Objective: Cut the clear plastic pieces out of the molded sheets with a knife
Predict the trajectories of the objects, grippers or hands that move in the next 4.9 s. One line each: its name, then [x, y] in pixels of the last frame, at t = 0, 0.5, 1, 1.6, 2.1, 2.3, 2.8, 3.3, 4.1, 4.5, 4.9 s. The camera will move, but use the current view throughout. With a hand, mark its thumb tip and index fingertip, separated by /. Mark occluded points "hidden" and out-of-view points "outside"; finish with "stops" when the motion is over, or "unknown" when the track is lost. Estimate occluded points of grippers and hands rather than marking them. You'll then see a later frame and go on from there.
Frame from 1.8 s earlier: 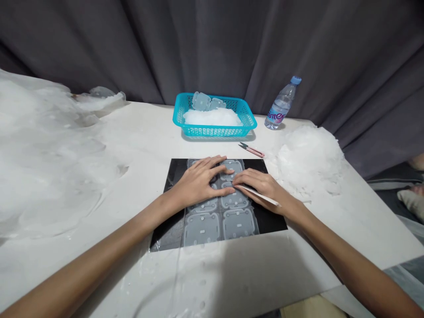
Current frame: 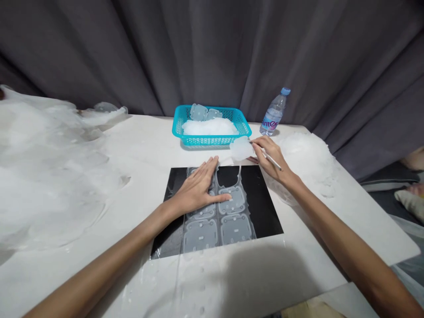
white craft knife: [269, 157] [271, 175] [234, 167] [232, 166] [243, 154] [249, 167] [260, 170] [260, 174] [236, 188] [225, 195] [222, 204]
clear plastic piece: [241, 148] [222, 181] [226, 183] [225, 183] [226, 178] [226, 177] [230, 175] [229, 174] hidden hidden hidden
left hand: [232, 198]/[219, 157] [231, 174]/[221, 171] [229, 176]/[222, 170] [226, 175]/[221, 175] [225, 172]/[219, 170] [225, 171]/[218, 170] [221, 177]/[219, 172] [218, 181]/[216, 173] [200, 201]/[204, 180] [201, 203]/[202, 187] [206, 204]/[203, 186]
right hand: [253, 145]/[246, 146] [244, 171]/[232, 171] [220, 169]/[225, 175] [223, 167]/[226, 171] [232, 152]/[230, 154] [232, 171]/[232, 170] [235, 172]/[232, 168] [235, 172]/[229, 165] [235, 126]/[228, 138] [202, 194]/[202, 194] [203, 200]/[202, 203]

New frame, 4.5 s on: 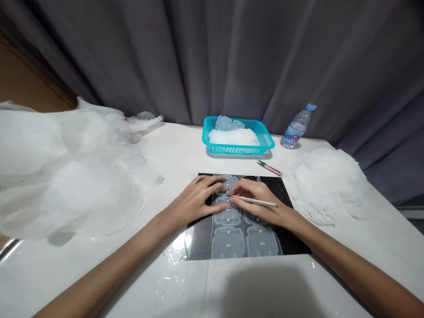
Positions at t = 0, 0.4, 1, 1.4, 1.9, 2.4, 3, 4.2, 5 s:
white craft knife: [254, 201] [250, 210] [250, 213] [252, 209] [258, 211] [257, 207] [259, 204] [250, 205] [263, 186]
clear plastic piece: [227, 185] [227, 185] [227, 185] [227, 185] [227, 185] [227, 185] [227, 185] [227, 185] [222, 178]
left hand: [228, 207]/[228, 192] [233, 209]/[228, 191] [232, 209]/[225, 191] [233, 209]/[225, 189] [233, 211]/[226, 189] [234, 210]/[227, 189] [233, 210]/[227, 189] [228, 200]/[210, 196] [218, 180]/[213, 190]
right hand: [232, 198]/[232, 198] [232, 204]/[230, 207] [232, 206]/[229, 207] [233, 205]/[231, 206] [239, 206]/[236, 208] [237, 205]/[233, 205] [240, 204]/[236, 206] [231, 199]/[224, 196] [235, 183]/[231, 185]

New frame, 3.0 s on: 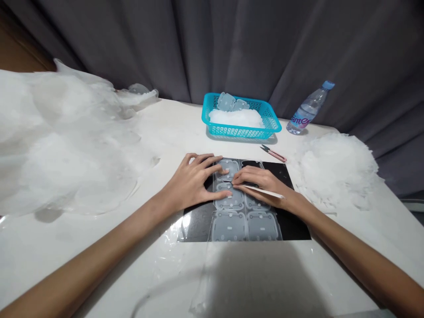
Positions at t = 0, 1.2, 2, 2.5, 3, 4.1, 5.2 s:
white craft knife: [260, 190] [250, 190] [266, 170] [245, 166] [221, 175] hidden [267, 170]
clear plastic piece: [228, 169] [228, 169] [220, 160] [224, 181] [223, 187] [223, 180] [230, 175]
left hand: [231, 195]/[226, 173] [226, 184]/[207, 180] [217, 162]/[210, 173] [224, 178]/[216, 170] [221, 175]/[209, 172] [225, 171]/[221, 177] [220, 177]/[227, 173]
right hand: [239, 188]/[235, 190] [229, 183]/[222, 180] [235, 166]/[230, 169] [226, 153]/[223, 164] [210, 168]/[216, 171] [224, 166]/[228, 172] [240, 172]/[241, 172]

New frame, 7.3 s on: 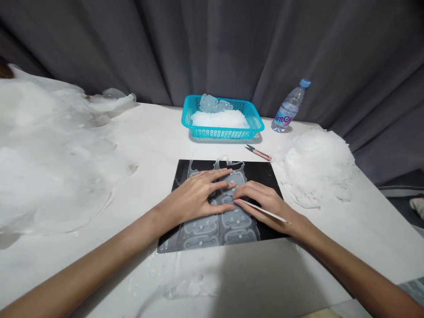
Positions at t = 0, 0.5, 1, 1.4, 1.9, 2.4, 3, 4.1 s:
left hand: [234, 209]/[234, 185] [234, 210]/[235, 185] [234, 210]/[235, 183] [235, 208]/[234, 183] [234, 208]/[234, 183] [235, 209]/[235, 183] [234, 208]/[235, 183] [235, 207]/[230, 165]
right hand: [240, 203]/[235, 205] [241, 204]/[236, 206] [242, 204]/[236, 204] [238, 203]/[232, 203] [241, 202]/[236, 203] [244, 202]/[237, 203] [243, 204]/[237, 204] [236, 201]/[229, 194]

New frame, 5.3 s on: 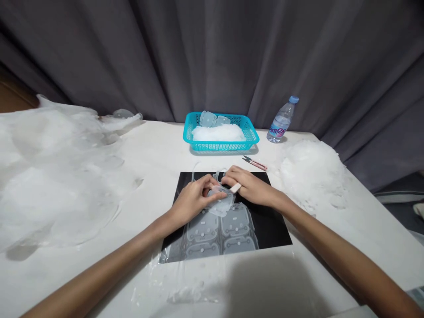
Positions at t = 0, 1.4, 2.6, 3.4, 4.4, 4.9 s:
white craft knife: [235, 188] [235, 177] [240, 185] [243, 188] [251, 197] [253, 202]
left hand: [227, 193]/[218, 190] [226, 194]/[221, 197] [229, 194]/[221, 187] [234, 199]/[231, 202] [232, 205]/[233, 204] [230, 205]/[235, 205]
right hand: [224, 181]/[224, 190] [229, 186]/[229, 190] [233, 194]/[228, 190] [236, 196]/[230, 194] [236, 205]/[239, 198] [234, 207]/[239, 204]

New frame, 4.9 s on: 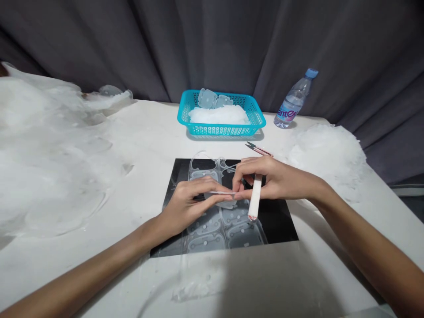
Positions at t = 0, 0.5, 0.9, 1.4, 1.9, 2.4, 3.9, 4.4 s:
white craft knife: [255, 196] [258, 198] [380, 127] [360, 169] [237, 210] [234, 216] [243, 210] [241, 212]
clear plastic piece: [223, 193] [232, 195] [347, 129] hidden hidden hidden hidden hidden
left hand: [229, 198]/[234, 198] [228, 196]/[239, 189] [212, 204]/[214, 181] [207, 212]/[213, 183] [207, 216]/[214, 187] [209, 215]/[209, 189] [211, 215]/[211, 185] [210, 215]/[211, 184]
right hand: [233, 201]/[239, 198] [240, 198]/[251, 194] [350, 130]/[355, 134] [341, 137]/[306, 147] [212, 208]/[210, 208] [209, 209]/[206, 207] [220, 207]/[213, 208] [217, 210]/[212, 209]

